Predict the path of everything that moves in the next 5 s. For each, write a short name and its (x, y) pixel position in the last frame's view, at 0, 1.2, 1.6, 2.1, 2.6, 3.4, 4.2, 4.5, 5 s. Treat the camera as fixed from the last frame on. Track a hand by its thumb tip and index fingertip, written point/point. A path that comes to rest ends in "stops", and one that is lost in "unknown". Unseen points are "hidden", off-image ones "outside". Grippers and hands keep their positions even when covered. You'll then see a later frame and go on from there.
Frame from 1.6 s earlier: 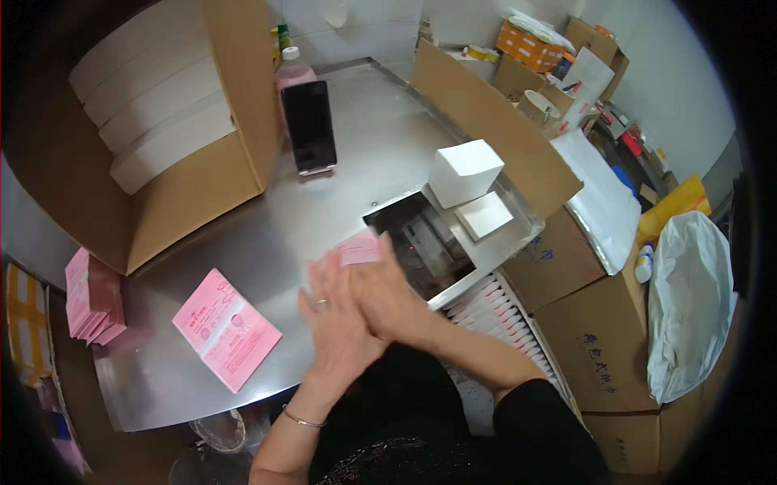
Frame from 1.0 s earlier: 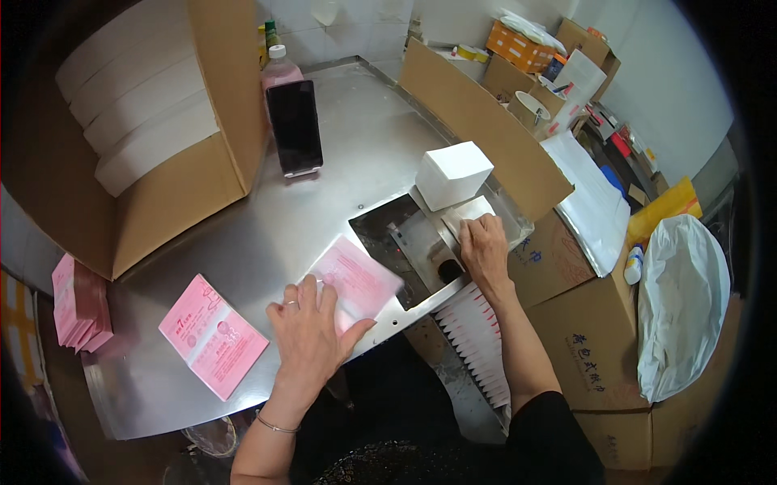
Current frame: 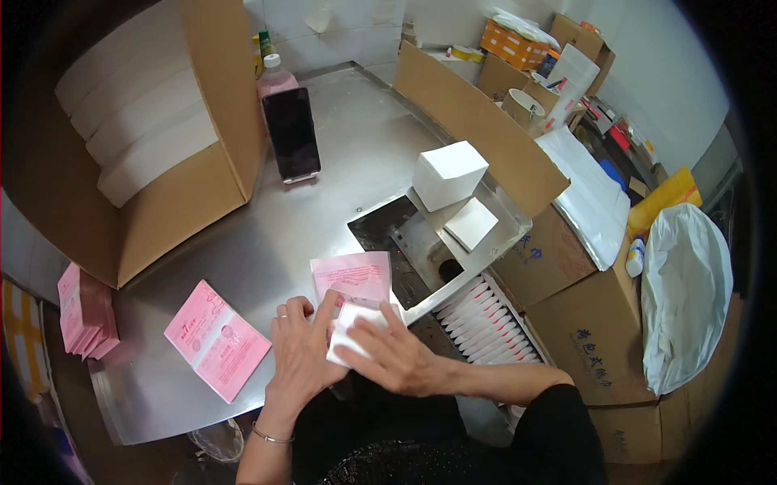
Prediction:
pink tissue wrapper: (353, 291) (436, 266) hidden hidden hidden hidden hidden hidden hidden
pink tissue wrapper: (217, 339) (219, 317) (217, 317) (350, 301) (341, 301) (347, 292) (360, 271) (380, 260) (427, 252)
thin stack of white tissues: (470, 224) (464, 136) (452, 154) hidden hidden hidden hidden hidden hidden
left hand: (352, 344)/(341, 292) (226, 341)/(220, 334) (221, 340)/(219, 336) (353, 335)/(352, 312) (348, 327)/(329, 290) (355, 320)/(337, 300) (341, 337)/(328, 293) (327, 348)/(330, 321) (217, 352)/(208, 333)
right hand: (366, 348)/(347, 334) (455, 157)/(462, 152) (435, 171)/(444, 170) (415, 226)/(406, 204) (381, 275)/(372, 261) (449, 175)/(448, 167) (354, 267)/(353, 261) (382, 250)/(391, 256) (434, 195)/(445, 167)

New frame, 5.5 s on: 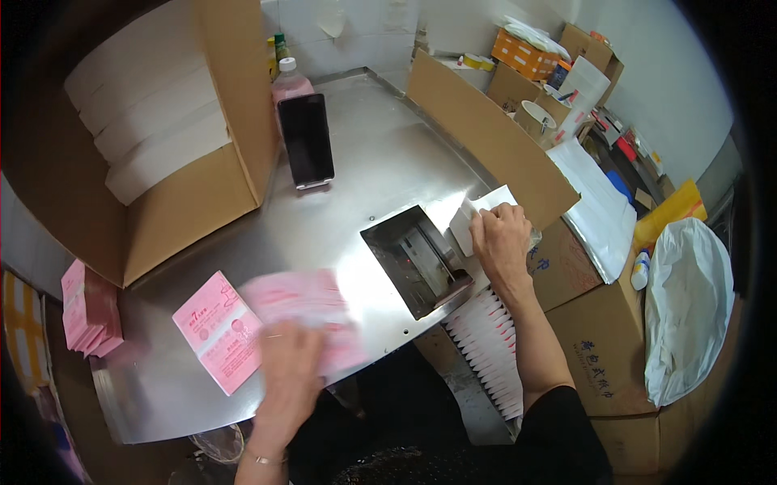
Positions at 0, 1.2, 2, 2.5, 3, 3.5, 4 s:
pink tissue wrapper: (306, 320) (352, 300) (361, 269) (431, 266) hidden hidden hidden
pink tissue wrapper: (218, 331) (218, 331) (218, 331) (223, 328) (362, 318) (345, 314) (361, 304)
left hand: (300, 352)/(304, 341) (363, 328)/(345, 298) (360, 346)/(354, 293) (226, 364)/(216, 348) (365, 353)/(367, 322) (351, 337)/(337, 304) (372, 341)/(351, 314)
right hand: (473, 220)/(480, 215) (471, 221)/(478, 220) (367, 288)/(366, 279) (469, 227)/(474, 216) (428, 288)/(418, 266) (428, 278)/(426, 261) (484, 230)/(484, 216)

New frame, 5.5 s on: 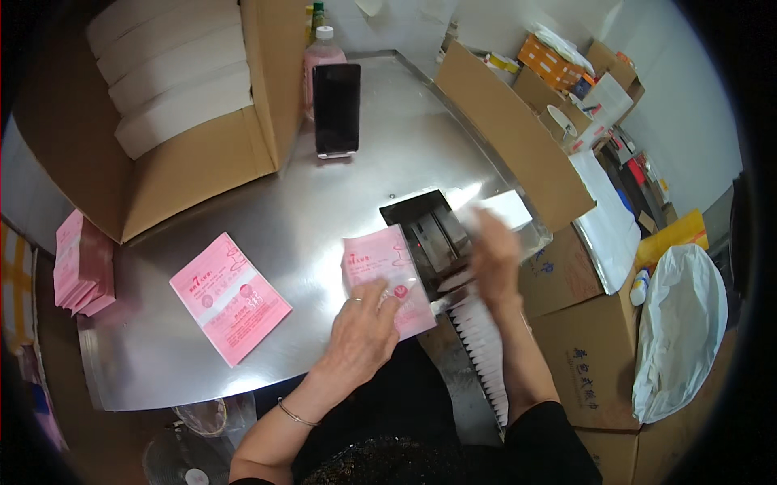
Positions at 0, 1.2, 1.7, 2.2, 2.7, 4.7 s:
pink tissue wrapper: (387, 284) (370, 278) (386, 293) (419, 240) (453, 249) hidden
pink tissue wrapper: (231, 298) (231, 298) (231, 298) (231, 298) (234, 289) (382, 287)
left hand: (383, 321)/(388, 300) (380, 308)/(352, 286) (378, 325)/(375, 293) (344, 341)/(350, 301) (233, 326)/(232, 310) (376, 320)/(382, 302)
right hand: (465, 250)/(462, 227) (498, 219)/(498, 217) (464, 253)/(460, 230) (416, 246)/(417, 251) (491, 222)/(498, 222) (503, 215)/(505, 195)

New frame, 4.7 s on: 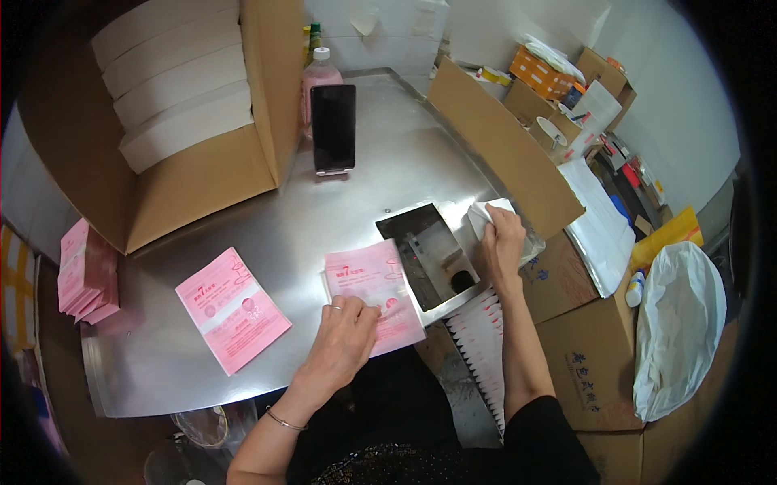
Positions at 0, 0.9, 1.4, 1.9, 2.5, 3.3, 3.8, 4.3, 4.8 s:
pink tissue wrapper: (373, 297) (354, 298) (373, 303) (412, 248) (438, 261) hidden hidden hidden hidden
pink tissue wrapper: (233, 310) (233, 310) (233, 310) (233, 310) (229, 303) (354, 296) (361, 283) (371, 297) (353, 291)
left hand: (368, 329)/(374, 312) (383, 328)/(353, 288) (375, 338)/(368, 307) (350, 352)/(356, 311) (232, 337)/(232, 322) (347, 328)/(343, 292) (366, 314)/(347, 288) (372, 326)/(365, 307) (345, 336)/(345, 289)
right hand: (489, 223)/(490, 204) (478, 225)/(484, 224) (439, 262)/(434, 239) (414, 253)/(412, 254) (474, 226)/(478, 225) (419, 274)/(423, 258) (474, 234)/(474, 234) (483, 232)/(483, 213) (363, 354)/(344, 332)

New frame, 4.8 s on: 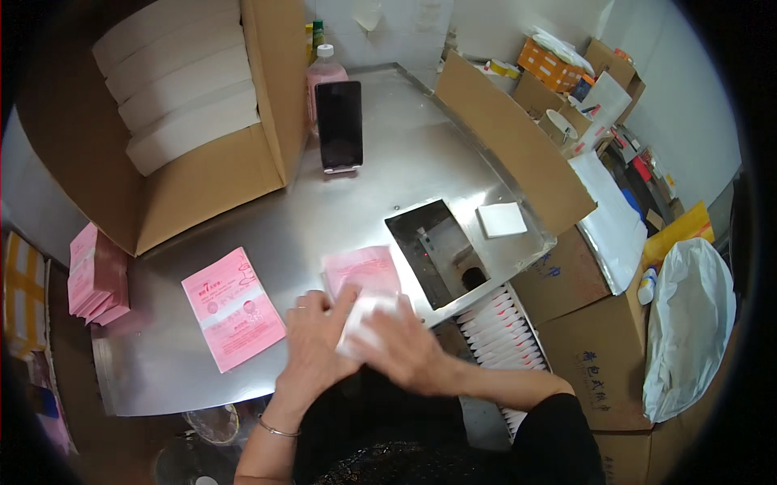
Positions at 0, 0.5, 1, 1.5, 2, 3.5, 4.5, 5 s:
pink tissue wrapper: (363, 289) (420, 260) (453, 258) hidden hidden hidden hidden hidden
pink tissue wrapper: (233, 308) (233, 308) (216, 308) (340, 296) (366, 294) (316, 297) (297, 309) (297, 309)
left hand: (355, 335)/(355, 287) (324, 356)/(329, 345) (213, 336)/(213, 326) (337, 322)/(337, 311) (374, 342)/(352, 294) (355, 324)/(312, 304) (176, 181)/(147, 164) (165, 159)/(135, 149)
right hand: (373, 353)/(354, 331) (432, 260)/(436, 265) (485, 226)/(490, 219) (487, 222)/(487, 217) (373, 316)/(369, 293) (443, 235)/(447, 222) (240, 134)/(269, 100) (236, 128)/(254, 92)

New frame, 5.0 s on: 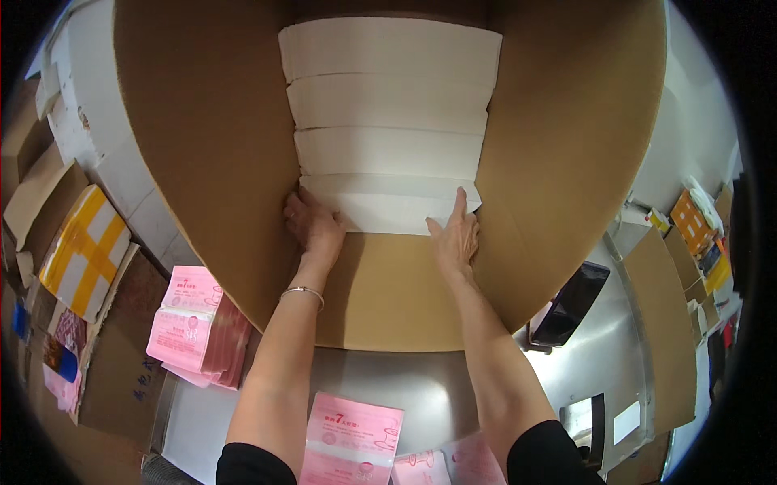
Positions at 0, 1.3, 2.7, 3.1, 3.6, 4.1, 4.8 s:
stack of white tissues: (626, 422) (626, 422) (626, 422) (626, 422) (626, 422) (607, 430) (638, 453)
block of white tissues: (455, 206) (637, 372) (659, 368) (659, 368) (659, 368) (659, 368) (642, 432)
block of white tissues: (410, 205) (602, 371) (581, 359) (628, 358) (628, 358) (628, 358) (631, 402)
block of white tissues: (367, 204) (566, 376) (547, 376) (551, 376) (613, 342) (606, 348) (631, 371)
block of white tissues: (323, 202) (540, 398) (503, 387) (512, 391) (520, 390) (589, 374) (634, 349)
left hand: (332, 216)/(299, 187) (524, 380)/(485, 322) (495, 386)/(464, 340) (527, 377)/(470, 336) (506, 398)/(478, 330) (569, 363)/(556, 352) (614, 333)/(597, 323)
right hand: (430, 225)/(464, 192) (606, 368)/(639, 323) (569, 388)/(592, 367) (542, 407)/(565, 365) (583, 378)/(591, 357) (600, 433)/(605, 423) (631, 450)/(622, 450)

